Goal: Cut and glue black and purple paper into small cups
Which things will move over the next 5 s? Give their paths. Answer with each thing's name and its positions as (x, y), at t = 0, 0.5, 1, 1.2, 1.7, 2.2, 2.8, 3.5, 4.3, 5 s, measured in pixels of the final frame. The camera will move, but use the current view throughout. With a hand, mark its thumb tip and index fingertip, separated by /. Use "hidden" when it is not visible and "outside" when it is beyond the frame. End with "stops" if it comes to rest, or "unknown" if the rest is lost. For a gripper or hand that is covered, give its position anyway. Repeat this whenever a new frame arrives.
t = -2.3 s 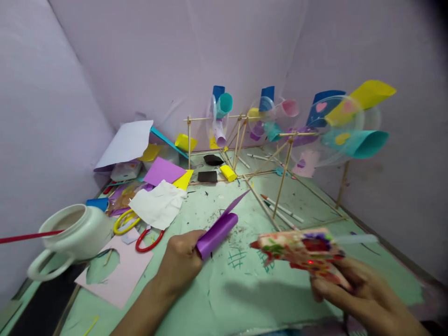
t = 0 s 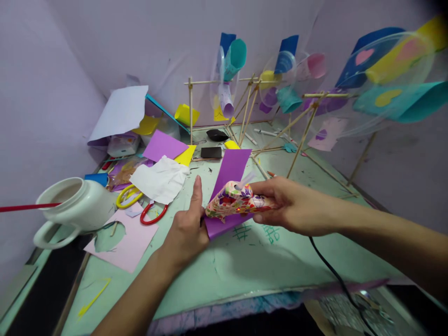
rolled purple paper: hidden hidden hidden (226, 192) (226, 193) (222, 190) (225, 197) (241, 204) (251, 205) (255, 182)
floral hot glue gun: (238, 201) (238, 200) (243, 196) (250, 194) (254, 192) (321, 179) (323, 176) (320, 180) stops
right hand: (251, 219)/(229, 210) (253, 219)/(229, 210) (256, 214)/(234, 209) (263, 211)/(241, 208) (269, 208)/(247, 205) (334, 208)/(318, 193) (332, 180)/(333, 179) (246, 219)/(230, 199) (247, 210)/(246, 199) (257, 181)/(252, 182)

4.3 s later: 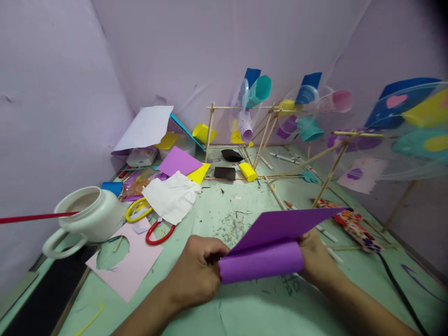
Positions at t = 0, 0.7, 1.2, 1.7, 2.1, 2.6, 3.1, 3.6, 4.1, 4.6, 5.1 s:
rolled purple paper: (270, 245) (274, 217) (260, 223) (256, 226) (253, 227) (251, 296) (249, 299) (237, 299) (251, 217) (244, 220) (239, 233)
left hand: (231, 268)/(243, 269) (206, 214)/(204, 238) (237, 245)/(237, 232) (236, 242)/(228, 246) (218, 223)/(217, 219) (214, 220)/(212, 233) (218, 225)/(216, 232) (226, 247)/(213, 245) (235, 238)/(231, 229) (230, 233)/(227, 226) (226, 233)/(219, 217)
right hand: (265, 250)/(264, 236) (277, 217)/(271, 215) unknown

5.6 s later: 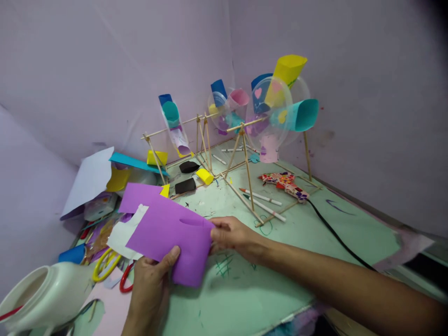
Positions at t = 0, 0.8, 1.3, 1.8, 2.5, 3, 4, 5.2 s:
rolled purple paper: (174, 238) (179, 245) (192, 254) (177, 240) (172, 241) (176, 247) (192, 322) (204, 309)
left hand: (181, 246)/(173, 234) (187, 247)/(170, 232) (205, 258)/(190, 239) (182, 239)/(172, 230) (187, 248)/(184, 256) (183, 251)/(178, 264) (189, 283)/(180, 297) (152, 251)/(150, 260)
right hand: (207, 234)/(192, 236) (207, 214)/(205, 240) (201, 236)/(209, 243) (196, 245)/(206, 254) (197, 245)/(206, 254) (203, 260)/(192, 238) (195, 265)/(207, 267) (204, 258)/(204, 259)

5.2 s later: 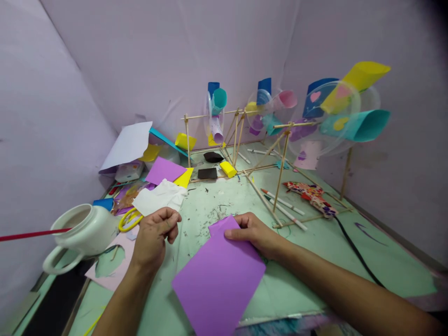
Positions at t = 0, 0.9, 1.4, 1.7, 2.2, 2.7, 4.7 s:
rolled purple paper: (219, 278) (213, 209) (202, 209) (203, 217) (215, 240) (212, 231) (226, 192)
red and yellow scissors: (138, 218) (138, 218) (138, 218) (138, 218) (138, 218) (138, 218) (158, 212)
left hand: (182, 215)/(179, 222) (173, 208)/(188, 203) (215, 221)/(204, 207) unknown
right hand: (226, 236)/(222, 237) (239, 205)/(238, 199) (232, 221)/(229, 211) (232, 226)/(236, 230) (231, 221)/(227, 226) (229, 225)/(224, 226) (245, 202)/(242, 197)

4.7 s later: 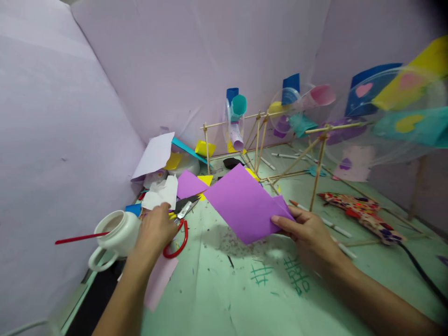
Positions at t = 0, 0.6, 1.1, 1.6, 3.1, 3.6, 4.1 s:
rolled purple paper: (246, 205) (237, 207) (239, 208) (238, 207) (250, 234) (264, 214) (298, 198)
red and yellow scissors: (178, 220) (177, 218) (176, 221) (173, 221) (228, 250) (200, 245) (219, 247)
left hand: (166, 227)/(170, 213) (172, 226)/(170, 214) (170, 235)/(173, 232) (167, 232)/(165, 233) (235, 259)/(232, 238) (219, 243)/(211, 227) (218, 255)/(221, 228)
right hand: (268, 218)/(265, 212) (268, 221)/(265, 220) (265, 221)/(261, 217) (265, 221)/(262, 216) (253, 231)/(258, 202) (271, 212)/(271, 192) (314, 192)/(308, 179)

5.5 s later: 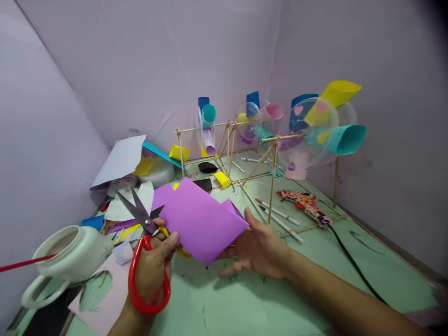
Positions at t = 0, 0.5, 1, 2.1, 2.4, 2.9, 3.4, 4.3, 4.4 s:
rolled purple paper: (203, 221) (211, 204) (229, 188) (244, 192) (242, 183) (240, 191) (249, 188) (233, 186) (233, 187)
red and yellow scissors: (151, 233) (162, 232) (193, 244) (189, 242) (188, 241) (205, 247) stops
left hand: (183, 232)/(168, 223) (184, 231)/(176, 222) (192, 249)/(200, 226) unknown
right hand: (242, 211)/(211, 234) (236, 215)/(231, 217) (252, 201)/(248, 205) (247, 203)/(247, 199) (241, 211)/(240, 201) (241, 208)/(242, 204) (245, 207)/(247, 205) (242, 211)/(245, 211) (243, 212)/(245, 210)

